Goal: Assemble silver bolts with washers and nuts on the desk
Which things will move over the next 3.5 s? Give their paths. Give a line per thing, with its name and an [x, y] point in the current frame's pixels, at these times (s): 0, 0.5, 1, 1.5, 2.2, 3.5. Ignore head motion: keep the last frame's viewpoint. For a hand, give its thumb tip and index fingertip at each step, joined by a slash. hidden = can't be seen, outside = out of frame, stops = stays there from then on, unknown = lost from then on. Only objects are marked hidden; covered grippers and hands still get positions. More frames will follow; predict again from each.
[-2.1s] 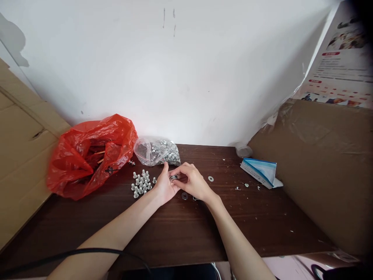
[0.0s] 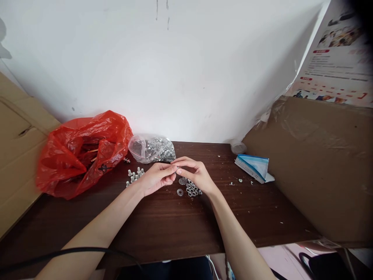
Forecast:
stack of silver washers: [175, 170] [173, 168] [173, 169] [174, 167] [174, 170] [167, 159]
left hand: [179, 167]/[176, 177] [179, 167]/[179, 172] [178, 166]/[180, 171] [178, 170]/[180, 170] [180, 170]/[181, 170] [171, 161]/[172, 152]
right hand: [177, 171]/[173, 166] [174, 171]/[168, 161] [172, 172]/[168, 162] [173, 172]/[167, 161] [173, 174]/[167, 162] [174, 179]/[176, 178]

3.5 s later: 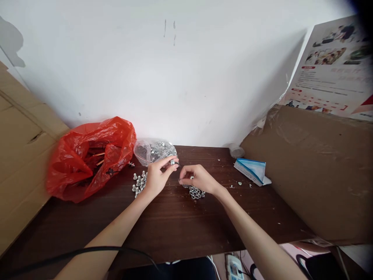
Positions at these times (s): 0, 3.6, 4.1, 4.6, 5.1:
stack of silver washers: [173, 163] [176, 167] [182, 171] [180, 170] [176, 167]
left hand: [177, 165]/[177, 156] [181, 169]/[182, 163] [186, 175]/[187, 169] [184, 172]/[185, 167] [180, 169]/[180, 164]

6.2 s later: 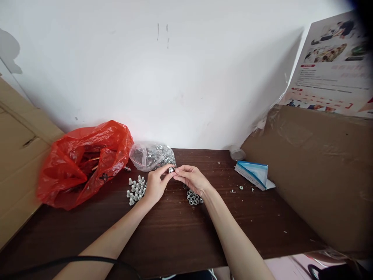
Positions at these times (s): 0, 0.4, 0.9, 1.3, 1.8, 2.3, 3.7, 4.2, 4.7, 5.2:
stack of silver washers: [171, 170] [172, 172] [171, 169] [172, 170] [172, 171] [172, 173] [173, 176] stops
flat silver washer: [187, 186] [187, 186] [187, 186] [185, 184] [176, 169] hidden hidden hidden hidden hidden
left hand: [174, 172]/[175, 167] [175, 174]/[176, 166] [174, 172]/[176, 166] [175, 172]/[176, 167] [174, 173]/[176, 166] [174, 175]/[175, 166] [170, 177]/[176, 172] [171, 179]/[177, 174] [173, 182]/[176, 172] [175, 181]/[178, 165]
right hand: [176, 171]/[176, 171] [174, 171]/[175, 172] [186, 176]/[186, 173] [185, 184]/[185, 183] [176, 169]/[179, 171] [175, 170]/[175, 172] [174, 178]/[175, 178] [177, 178]/[177, 178] [179, 178]/[179, 177] [181, 176]/[181, 175]

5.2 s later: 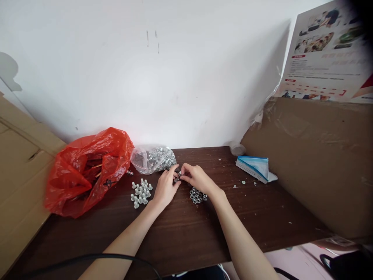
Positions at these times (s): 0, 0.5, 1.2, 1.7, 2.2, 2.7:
left hand: [178, 182]/[180, 166] [175, 182]/[176, 166] [173, 180]/[177, 171] [173, 181]/[178, 178] stops

